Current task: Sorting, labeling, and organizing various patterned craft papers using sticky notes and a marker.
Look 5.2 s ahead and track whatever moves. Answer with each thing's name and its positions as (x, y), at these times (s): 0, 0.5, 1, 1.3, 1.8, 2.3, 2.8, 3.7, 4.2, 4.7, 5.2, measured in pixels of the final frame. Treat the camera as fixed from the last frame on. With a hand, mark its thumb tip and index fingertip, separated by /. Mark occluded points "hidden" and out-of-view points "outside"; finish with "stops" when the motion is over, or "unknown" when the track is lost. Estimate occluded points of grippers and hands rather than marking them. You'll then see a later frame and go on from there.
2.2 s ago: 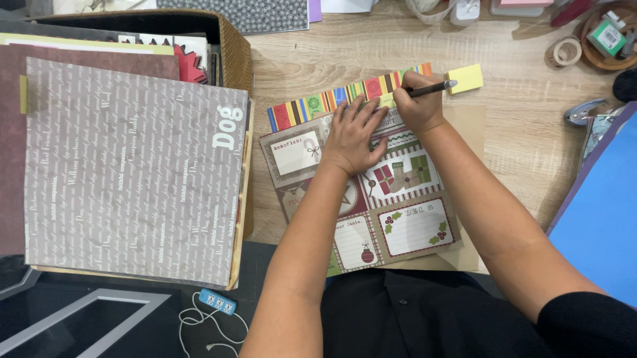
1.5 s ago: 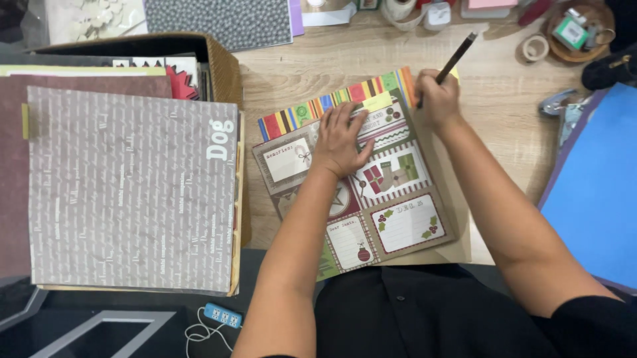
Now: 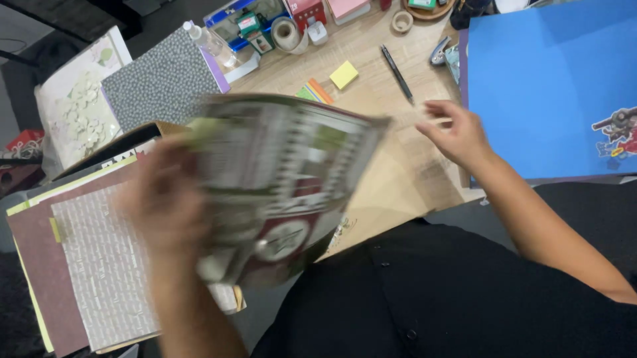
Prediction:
Christmas tag patterned paper: (284, 189) (144, 265) (153, 261) stops
blue paper with cartoon character: (557, 92) (541, 102) (382, 154) (354, 173) (366, 178) (368, 127) (340, 159) (329, 177) (329, 156) (329, 156) (322, 166)
tan paper with colorful striped border: (373, 184) (373, 184) (373, 184) (373, 184) (373, 184) (249, 93) (412, 114) (376, 220) (379, 215) (382, 209) (362, 230)
purple Halloween paper: (464, 85) (470, 79) (352, 158) (283, 204) hidden hidden hidden hidden hidden hidden hidden
paper stack with teal floral top sheet: (453, 62) (453, 62) (453, 62) (453, 62) (453, 62) (453, 62) (453, 62) (453, 62) (538, 101) (573, 84) (489, 126)
left hand: (203, 182)/(192, 143) (62, 226)/(60, 224) (91, 208)/(68, 207) (272, 141)/(247, 116) (293, 155)/(275, 126) (237, 151)/(232, 130) (270, 182)/(258, 159) (294, 134)/(298, 121) (451, 143)/(435, 128) (487, 132)/(475, 120) (306, 143)/(271, 116)
right hand: (416, 125)/(426, 101) (495, 152)/(503, 122) (346, 222)/(326, 197) (299, 233)/(299, 221) (403, 229)/(406, 233) (423, 196)/(429, 214) (401, 156)/(409, 134) (465, 139)/(506, 119) outside outside (548, 37)/(544, 27)

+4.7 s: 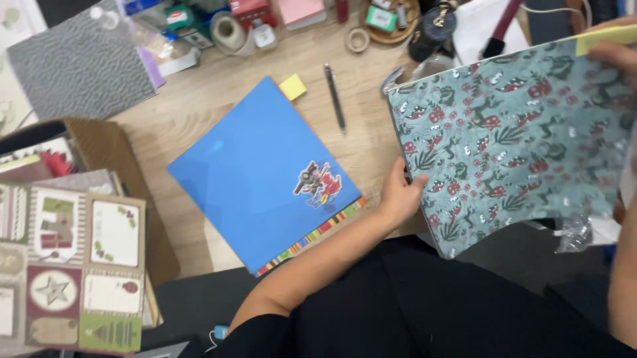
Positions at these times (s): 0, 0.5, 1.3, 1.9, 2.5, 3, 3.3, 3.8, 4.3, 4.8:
blue paper with cartoon character: (264, 175) (260, 181) (263, 199) (142, 155) (225, 224) (438, 186) (434, 168) (385, 178) (366, 206) (351, 216)
tan paper with colorful striped border: (314, 236) (296, 249) (303, 267) (324, 259) (371, 242) (449, 262) (448, 247) (413, 249) (368, 260) (368, 260)
paper stack with teal floral top sheet: (513, 144) (433, 167) (449, 197) (367, 190) (259, 200) stops
left hand: (427, 174)/(419, 157) (247, 151)/(210, 117) (257, 172)/(239, 135) (51, 141)/(78, 104) (125, 174)/(119, 172) (390, 114)/(396, 87) (284, 136)/(275, 112) (362, 168)/(346, 132) (373, 182)/(357, 154) (361, 187)/(343, 164)
right hand: (586, 47)/(584, 36) (501, 87)/(500, 74) (542, 140)/(544, 130) (423, 119)/(427, 112) (359, 124)/(354, 117) (498, 176)/(506, 162) (491, 167)/(525, 145) (445, 171)/(468, 134) (432, 182)/(485, 155) (428, 194)/(494, 157)

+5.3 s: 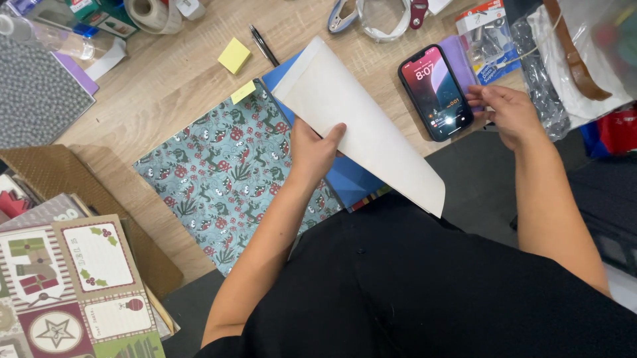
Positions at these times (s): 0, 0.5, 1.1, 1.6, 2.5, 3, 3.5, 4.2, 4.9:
blue paper with cartoon character: (338, 134) (338, 135) (352, 109) (377, 93) (371, 98) (371, 98) (371, 98) (371, 98) (379, 102)
tan paper with colorful striped border: (364, 202) (364, 202) (398, 184) (419, 172) (384, 193) (384, 193) (384, 193) (384, 193) (418, 181)
paper stack with teal floral top sheet: (237, 174) (237, 174) (237, 174) (237, 174) (237, 174) (237, 174) (242, 189) (247, 193) (243, 187)
left hand: (342, 125)/(320, 111) (342, 128)/(320, 116) (368, 126)/(339, 107) (403, 356)/(428, 311) (294, 346)/(315, 314) (259, 168)/(258, 144) (256, 144)/(250, 125) (261, 158)/(253, 141) (310, 132)/(290, 104)
right hand: (482, 89)/(470, 88) (478, 91)/(468, 89) (387, 145)/(401, 82) (442, 73)/(468, 34) (256, 92)/(252, 74) (260, 94)/(258, 83) (269, 122)/(268, 123) (476, 137)/(500, 127) (474, 134)/(485, 121)

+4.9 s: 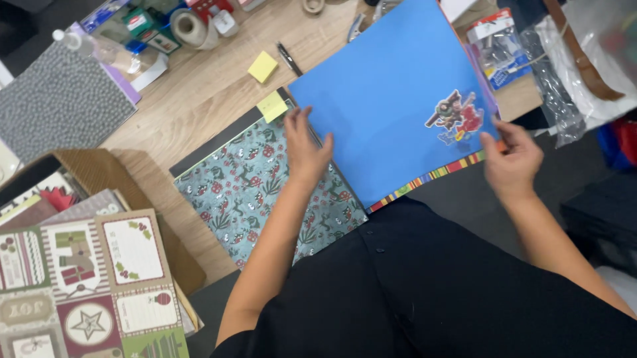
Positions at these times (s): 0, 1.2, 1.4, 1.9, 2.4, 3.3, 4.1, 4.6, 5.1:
blue paper with cartoon character: (393, 104) (361, 125) (358, 123) (384, 102) (363, 91) stops
tan paper with colorful striped border: (433, 175) (386, 203) (384, 204) (425, 172) (387, 170) stops
paper stack with teal floral top sheet: (269, 189) (269, 189) (269, 189) (269, 189) (269, 189) (268, 193) (264, 198) (264, 205) (260, 205)
left hand: (329, 133)/(311, 108) (388, 157)/(378, 148) (398, 160)/(385, 149) (317, 136)/(319, 134) (273, 119)/(266, 112) (273, 125)/(265, 120) (273, 156)/(273, 150) (276, 172)/(279, 160) (275, 166)/(278, 157)
right hand: (485, 133)/(494, 121) (475, 108)/(466, 91) (462, 110)/(466, 89) (471, 99)/(474, 83) (447, 95)/(467, 77) (437, 116)/(483, 84) (461, 86)/(473, 62) (281, 107)/(270, 89) (276, 128)/(277, 130)

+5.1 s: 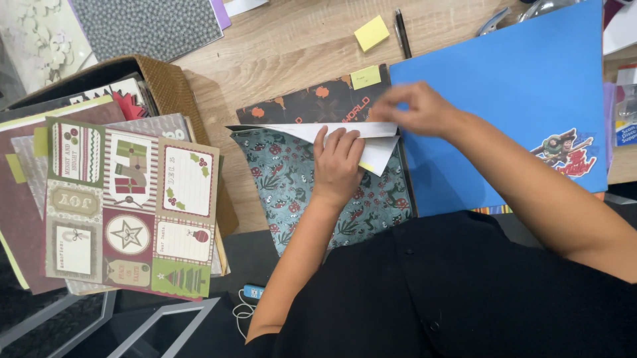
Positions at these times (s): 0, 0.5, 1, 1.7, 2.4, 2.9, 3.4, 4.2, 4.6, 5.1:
blue paper with cartoon character: (503, 114) (503, 114) (503, 114) (503, 114) (503, 114) (503, 114) (503, 114) (503, 114) (527, 104) (524, 109)
paper stack with teal floral top sheet: (323, 184) (322, 183) (320, 186) (318, 187) (315, 186) (306, 193) (243, 204) stops
red paper with circles and numbers: hidden hidden hidden (314, 105) (315, 112) (318, 128) (347, 34) (354, 177) (359, 176) (356, 186)
left hand: (354, 150)/(361, 143) (354, 152)/(360, 142) (353, 161)/(356, 136) (356, 157)/(359, 148) (346, 154)/(352, 156) (360, 155)/(354, 158) (337, 107)/(344, 77) (363, 118)/(357, 107) (370, 107)/(369, 103) (374, 121)/(372, 117)
right hand: (375, 113)/(373, 115) (370, 106)/(368, 105) (373, 90)/(365, 61) (373, 148)/(369, 143) (358, 106)/(360, 98) (390, 102)/(366, 99) outside (473, 122)/(494, 102) (564, 165)/(618, 161) (609, 178)/(616, 177)

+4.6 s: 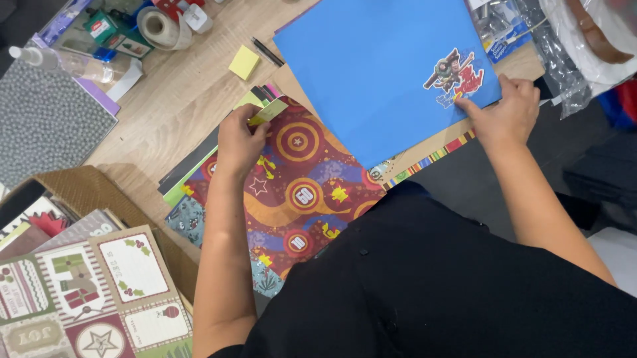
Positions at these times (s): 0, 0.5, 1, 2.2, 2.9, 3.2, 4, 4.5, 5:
black pen: (270, 54) (270, 54) hidden (269, 39) (270, 79) (260, 99) (262, 59) (250, 41) (250, 41)
blue paper with cartoon character: (388, 65) (395, 68) (352, 85) (271, 157) stops
red paper with circles and numbers: (287, 189) (286, 199) (297, 234) (274, 201) stops
left hand: (264, 125)/(262, 122) (269, 137)/(266, 134) (251, 203)/(258, 203) (248, 143)/(225, 135) (233, 136)/(224, 128) (233, 139)/(226, 128) (233, 138)/(223, 130) (238, 147)/(225, 143) (245, 149)/(233, 150)
right hand: (458, 99)/(499, 76) (502, 93)/(507, 89) (473, 113)/(477, 105) (278, 52)/(283, 39) (233, 100)/(242, 97) (237, 112)/(250, 114) (241, 80)/(252, 82) (235, 88)/(239, 90) (250, 145)/(245, 136)

